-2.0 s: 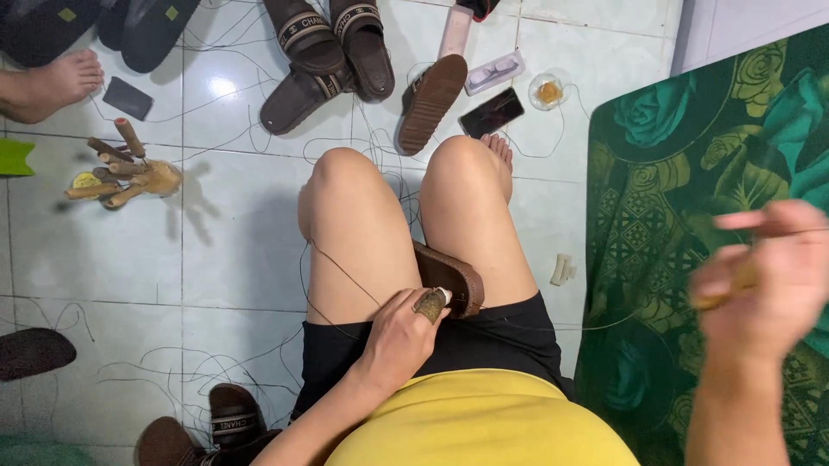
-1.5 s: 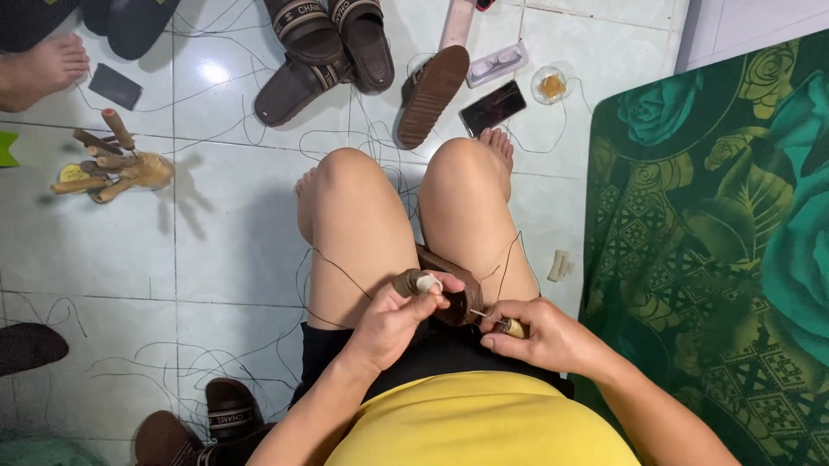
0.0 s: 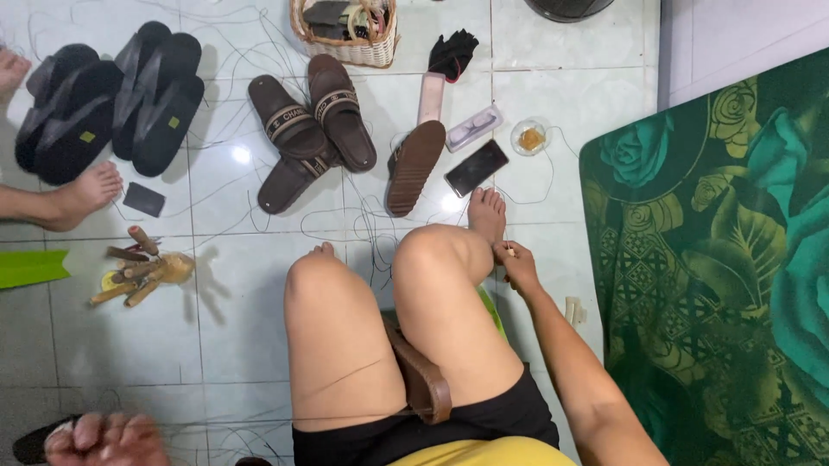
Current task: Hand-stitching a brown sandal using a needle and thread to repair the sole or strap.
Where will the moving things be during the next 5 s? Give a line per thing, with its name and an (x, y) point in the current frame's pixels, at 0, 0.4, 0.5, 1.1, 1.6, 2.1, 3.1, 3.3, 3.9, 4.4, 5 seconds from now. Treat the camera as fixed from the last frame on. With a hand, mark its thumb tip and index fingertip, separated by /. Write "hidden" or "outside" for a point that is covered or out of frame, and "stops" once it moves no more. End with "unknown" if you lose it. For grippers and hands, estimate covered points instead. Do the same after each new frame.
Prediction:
wooden-handled stitching awl: (503, 249) (498, 245) (499, 247) (511, 313) (509, 330) (506, 357) (477, 393) (469, 393) (463, 394) (458, 398) (514, 416)
dark stitching thread: (304, 419) (300, 430) (303, 426) (335, 404) (335, 404) (335, 404) (335, 404) (335, 404) (324, 405) (323, 412) (328, 415)
left hand: (76, 431)/(78, 441) (222, 400)/(208, 397) (227, 396)/(204, 386) (256, 382)/(237, 366) (342, 386)/(332, 376) (448, 424)/(421, 372) (451, 415)/(427, 370) (451, 415)/(421, 364) (413, 426)/(404, 428) (417, 404)/(421, 396) (421, 391)/(418, 379)
right hand: (497, 244)/(496, 248) (490, 242)/(489, 249) (491, 244)/(489, 252) (509, 313)/(492, 301) (510, 324)/(507, 334) (514, 385)/(492, 349) (506, 413)/(458, 385) (489, 409)/(451, 388) (474, 405)/(447, 390) (476, 406)/(443, 397) (530, 431)/(494, 400)

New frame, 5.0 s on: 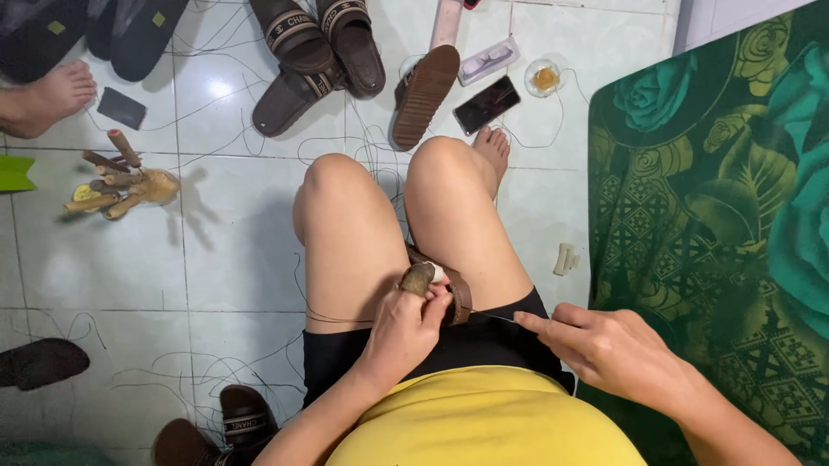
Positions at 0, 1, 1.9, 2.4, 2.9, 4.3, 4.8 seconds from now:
wooden-handled stitching awl: (536, 325) (495, 349) (824, 243) (497, 304) (492, 294) (500, 305) (487, 303)
dark stitching thread: (345, 320) (344, 318) (501, 296) (347, 316) (329, 273) (333, 302) (333, 302)
left hand: (445, 296)/(442, 285) (476, 320)/(450, 346) (438, 312)/(437, 296) (447, 328)/(425, 341) (417, 173)/(421, 207) (474, 328)/(447, 291) (477, 325)/(457, 277)
right hand: (551, 339)/(517, 309) (474, 349)/(475, 352) outside (484, 315)/(485, 311) (467, 311)/(466, 312) (526, 323)/(482, 298) (486, 309)/(474, 304)

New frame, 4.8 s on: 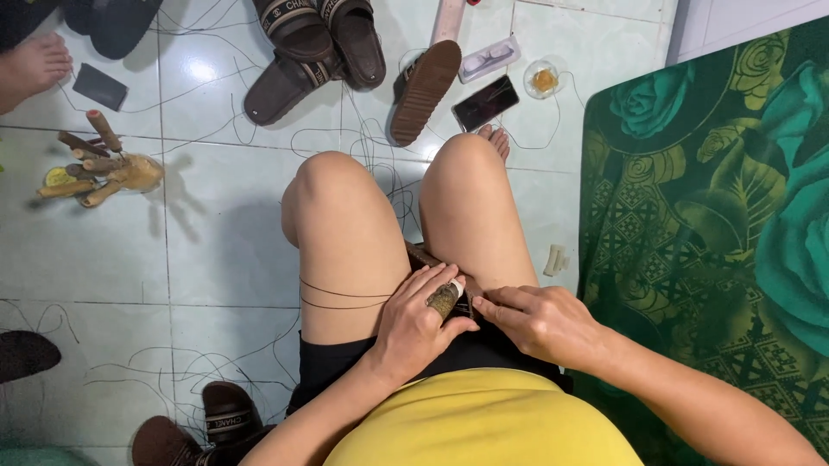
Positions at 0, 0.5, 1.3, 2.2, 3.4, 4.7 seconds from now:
brown slide sandal: (443, 276) (426, 262) (448, 276) stops
wooden-handled stitching awl: (492, 306) (505, 344) (489, 319) (553, 338) (547, 338) (502, 339)
dark stitching thread: (345, 296) (345, 296) (369, 326) (375, 314) (383, 308) (374, 314)
left hand: (480, 327)/(461, 278) (480, 350)/(475, 313) (452, 356)/(453, 356) (454, 306)/(458, 297) (452, 321)/(451, 311) (443, 323)/(450, 354)
right hand: (492, 311)/(479, 306) (502, 351)/(494, 335) (492, 329)/(477, 313) (568, 358)/(536, 326) (532, 320)/(531, 316) (504, 342)/(493, 352)

